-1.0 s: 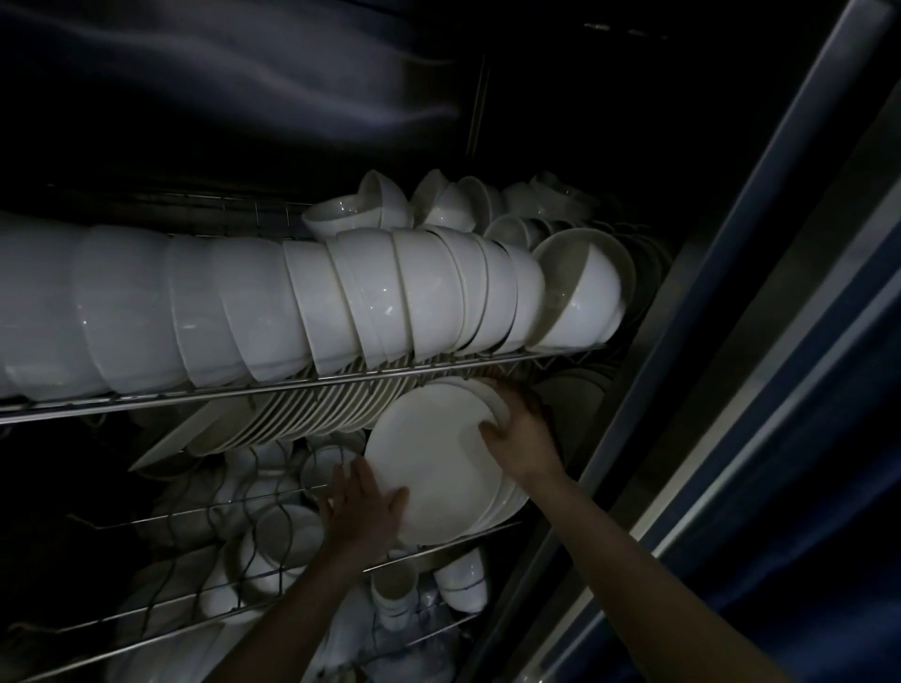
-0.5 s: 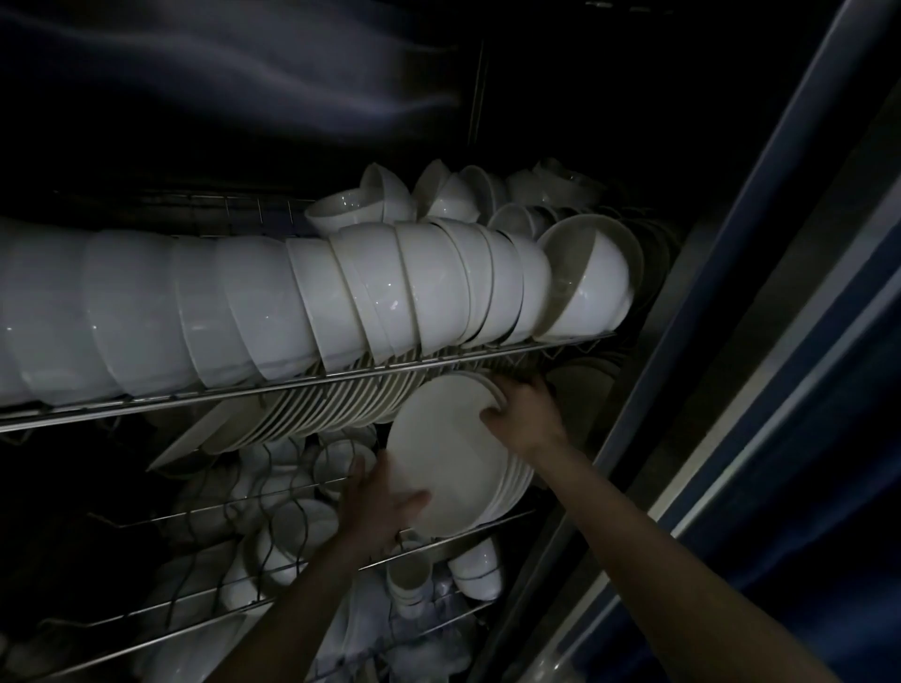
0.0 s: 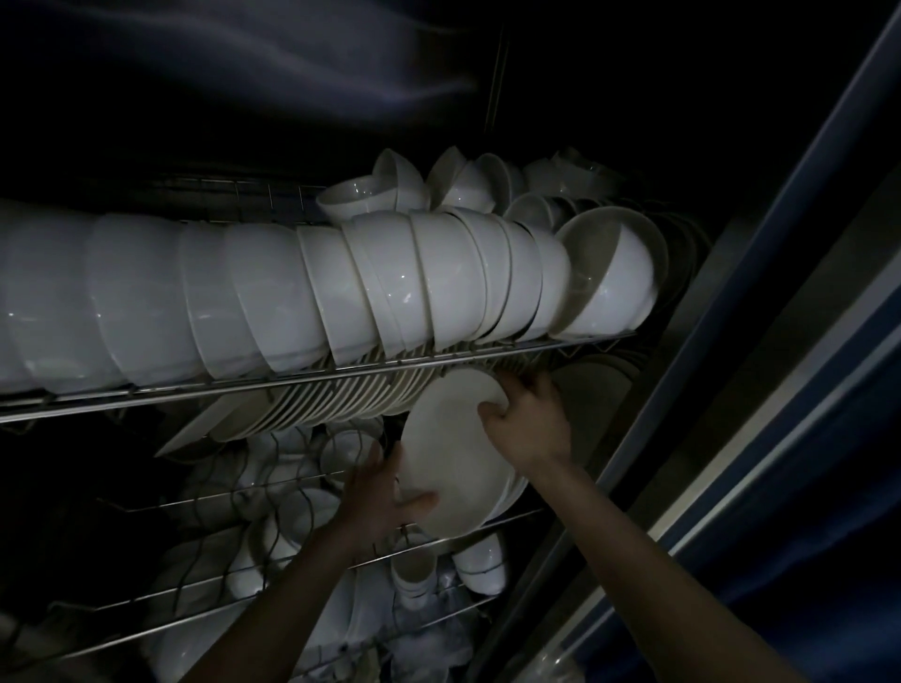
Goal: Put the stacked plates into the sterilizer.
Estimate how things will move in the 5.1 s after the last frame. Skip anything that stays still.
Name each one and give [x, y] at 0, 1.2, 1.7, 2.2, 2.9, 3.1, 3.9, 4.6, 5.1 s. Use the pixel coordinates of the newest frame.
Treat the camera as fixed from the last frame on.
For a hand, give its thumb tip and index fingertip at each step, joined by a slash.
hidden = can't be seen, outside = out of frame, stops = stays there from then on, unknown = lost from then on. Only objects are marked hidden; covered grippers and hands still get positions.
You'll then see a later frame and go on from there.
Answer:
left hand: [436, 491]/[394, 437] [362, 534]/[360, 486] outside unknown
right hand: [484, 408]/[494, 369] [465, 521]/[475, 467] outside unknown

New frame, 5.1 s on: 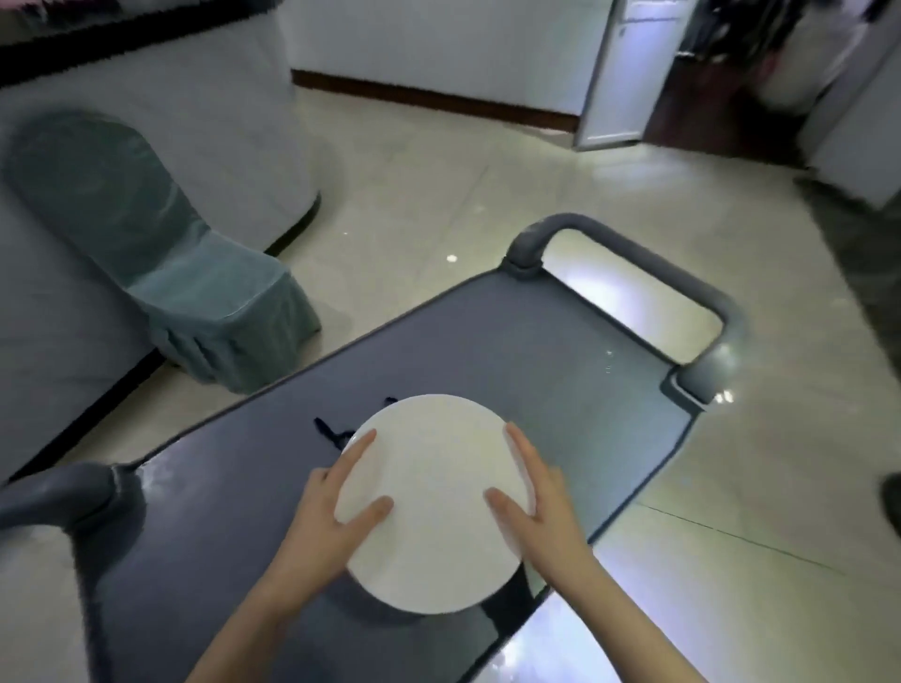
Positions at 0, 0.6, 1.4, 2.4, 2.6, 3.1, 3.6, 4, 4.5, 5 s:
stack of white plates: [434, 503] outside hidden hidden hidden hidden hidden hidden hidden hidden
left hand: [391, 497]/[374, 430] outside unknown
right hand: [486, 485]/[508, 423] outside unknown

